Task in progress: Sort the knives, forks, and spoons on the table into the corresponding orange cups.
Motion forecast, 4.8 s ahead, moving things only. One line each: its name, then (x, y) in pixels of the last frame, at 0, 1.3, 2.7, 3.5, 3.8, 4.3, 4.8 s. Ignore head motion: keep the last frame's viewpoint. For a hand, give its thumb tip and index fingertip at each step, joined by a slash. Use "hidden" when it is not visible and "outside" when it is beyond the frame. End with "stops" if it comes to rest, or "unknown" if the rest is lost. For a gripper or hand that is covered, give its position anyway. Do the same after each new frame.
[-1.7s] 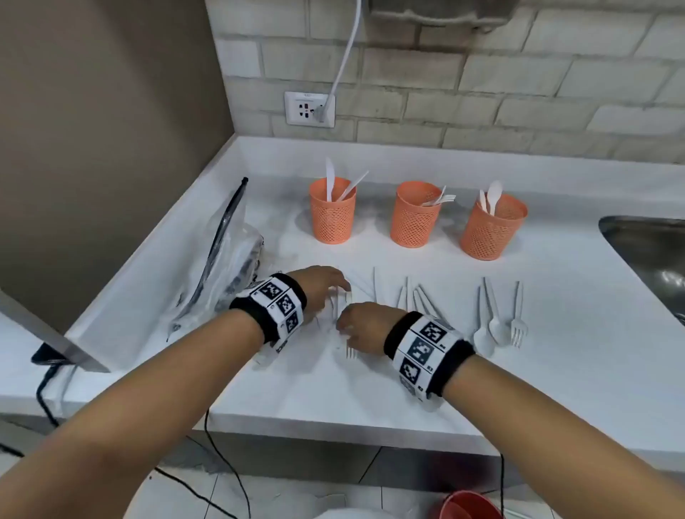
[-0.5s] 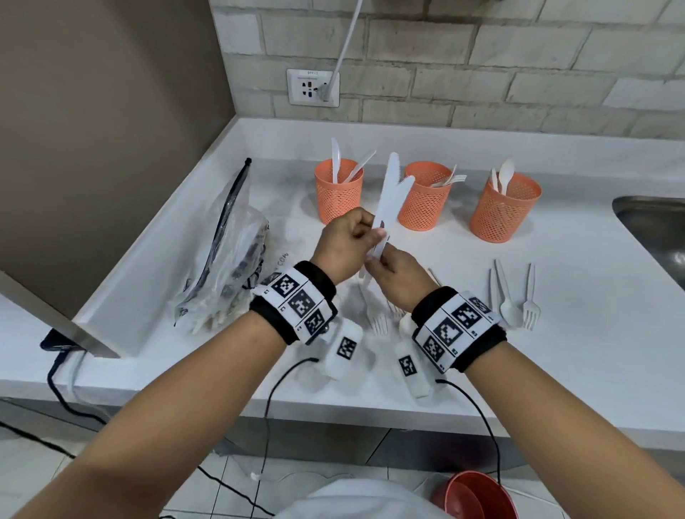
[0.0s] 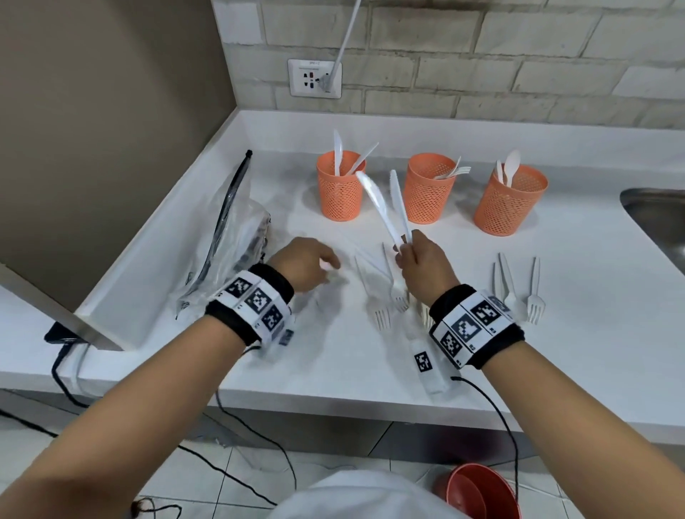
pair of white plastic knives: (392, 216) (431, 218) (443, 231) (444, 218) (436, 179) (414, 128) (383, 101)
small bunch of white plastic knives: (369, 262) (388, 252) (375, 239) (384, 242) (384, 196) (358, 136) (324, 88)
left hand: (327, 268)/(338, 261) (373, 264)/(372, 256) (356, 228)/(356, 229) (364, 235)/(360, 232) (359, 203)/(361, 202) (345, 133)/(354, 154) (336, 91)/(338, 89)
right hand: (403, 243)/(399, 250) (447, 251)/(440, 256) (458, 259)/(454, 266) (449, 253)/(450, 252) (439, 213)/(436, 224) (404, 156)/(397, 160) (366, 126)/(367, 125)

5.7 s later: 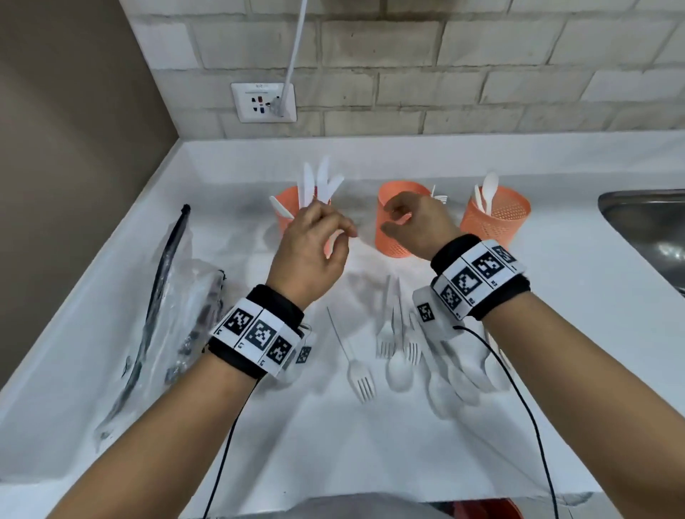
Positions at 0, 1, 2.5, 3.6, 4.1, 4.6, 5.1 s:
bunch of white plastic forks: (353, 362) (376, 315) (398, 236) (435, 280) (423, 273) (412, 239) (418, 209)
white plastic fork: hidden hidden hidden (524, 319) (519, 331) (474, 247) (426, 226)
left hand: (342, 233)/(352, 233) (365, 311)/(363, 305) (390, 251)/(392, 249) (434, 306)/(417, 295) (420, 299)/(404, 292) (403, 259)/(406, 261) (408, 227)/(405, 226)
right hand: (382, 224)/(384, 209) (423, 353)/(404, 332) (433, 265)/(443, 268) (556, 342)/(523, 328) (537, 337)/(529, 330) (474, 253)/(492, 265) (411, 225)/(411, 232)

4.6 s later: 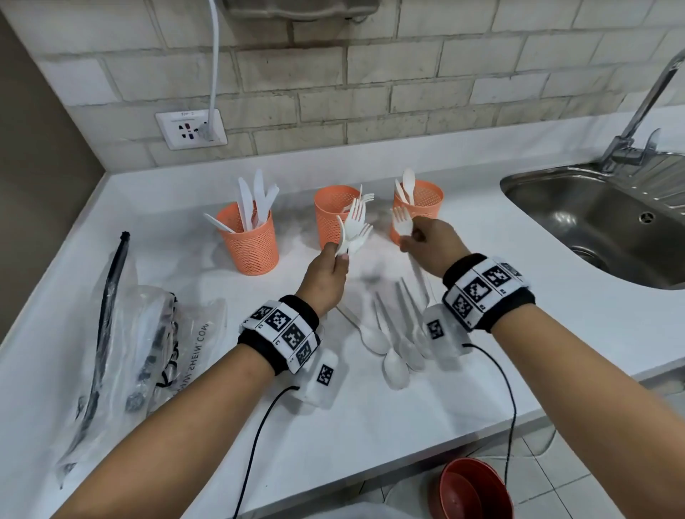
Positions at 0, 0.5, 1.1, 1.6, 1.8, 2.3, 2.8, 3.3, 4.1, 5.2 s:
bunch of white plastic forks: (349, 235) (350, 208) (309, 131) (327, 189) (325, 188) (326, 193) (328, 186) (328, 192) (329, 198) (329, 198)
white plastic fork: (408, 238) (363, 219) (352, 152) (340, 185) (348, 168) (345, 175) (343, 169) hidden hidden hidden
bunch of white plastic spoons: (414, 326) (414, 326) (414, 326) (414, 326) (414, 326) (414, 326) (414, 326) (414, 326) (414, 326) (433, 314)
left hand: (344, 253)/(348, 255) (343, 225)/(341, 225) (317, 145)/(325, 133) (325, 185)/(336, 175) (335, 178)/(339, 174) (334, 190)/(332, 170) (346, 180)/(343, 172) (337, 190)/(334, 171) (353, 324)/(365, 318) (367, 340)/(370, 328)
right hand: (403, 239)/(416, 245) (345, 223)/(347, 229) (353, 147)/(355, 149) (344, 172)/(347, 179) (352, 153)/(353, 159) (347, 167)/(348, 167) (345, 171)/(344, 170) (347, 194)/(346, 194) (408, 262)/(400, 254) (445, 306)/(438, 303)

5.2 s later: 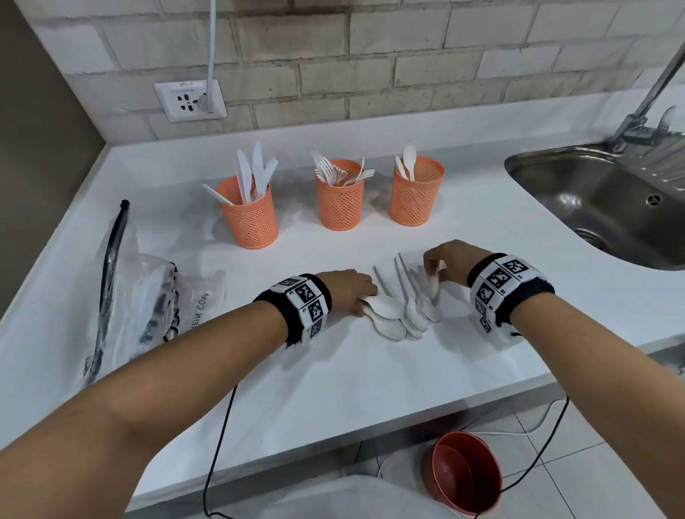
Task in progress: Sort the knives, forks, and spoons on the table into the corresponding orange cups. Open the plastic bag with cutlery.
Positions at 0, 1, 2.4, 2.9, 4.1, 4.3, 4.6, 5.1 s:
bunch of white plastic spoons: (379, 310) (386, 290) (342, 226) (370, 139) (404, 162) (411, 163) stops
bunch of white plastic spoons: (427, 287) (420, 284) (400, 247) (439, 131) (421, 154) (422, 166) stops
left hand: (362, 311)/(365, 301) (370, 294)/(370, 281) (339, 236)/(334, 248) (376, 151)/(385, 148) (416, 162)/(405, 139) (404, 150)/(399, 128) (421, 159)/(423, 157) (358, 173)/(364, 168)
right hand: (440, 280)/(432, 277) (431, 300)/(422, 277) (415, 250)/(413, 249) (435, 144)/(428, 156) (419, 168)/(423, 137) (429, 157)/(427, 130) (433, 172)/(426, 156) (390, 176)/(381, 157)

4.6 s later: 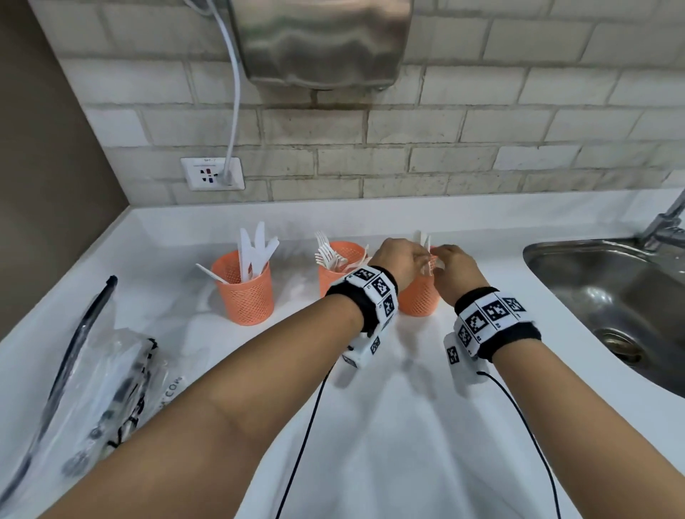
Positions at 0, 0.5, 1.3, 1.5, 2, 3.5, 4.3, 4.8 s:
clear plastic zip bag: (96, 398) (96, 398) (95, 400) (120, 387) (245, 381) (221, 391) (233, 404) (240, 415)
left hand: (425, 255)/(429, 251) (353, 270)/(361, 265) (76, 490)/(99, 478) (141, 486)/(161, 421) (156, 315)/(134, 279) (109, 299)/(97, 309) (208, 345)/(218, 317) (233, 397)/(193, 442)
right hand: (439, 268)/(433, 248) (389, 272)/(382, 251) (56, 467)/(109, 429) (144, 438)/(154, 415) (309, 369)/(280, 351) (272, 334)/(272, 339) (308, 347)/(280, 347) (319, 351)/(310, 337)

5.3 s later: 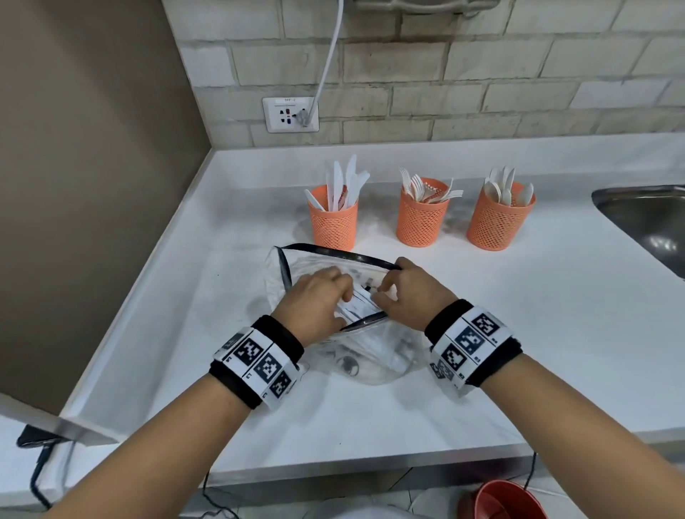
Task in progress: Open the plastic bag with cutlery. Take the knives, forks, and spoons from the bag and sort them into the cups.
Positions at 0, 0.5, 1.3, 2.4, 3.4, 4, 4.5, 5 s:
thick stack of white plastic knives: (360, 305) (369, 313) (368, 308) (379, 304) (361, 244) (387, 298) (386, 244) (383, 236)
left hand: (343, 316)/(348, 299) (356, 316)/(369, 292) (347, 308)/(352, 283) (347, 301)/(349, 291) (347, 268)/(358, 259) (341, 278)/(356, 264) (354, 242)/(335, 184) (380, 227)/(387, 218)
right hand: (380, 292)/(383, 292) (415, 308)/(385, 263) (415, 309)/(384, 270) (437, 298)/(397, 266) (426, 290)/(406, 279) (403, 306)/(381, 260) (405, 279)/(413, 275) (380, 263)/(375, 262)

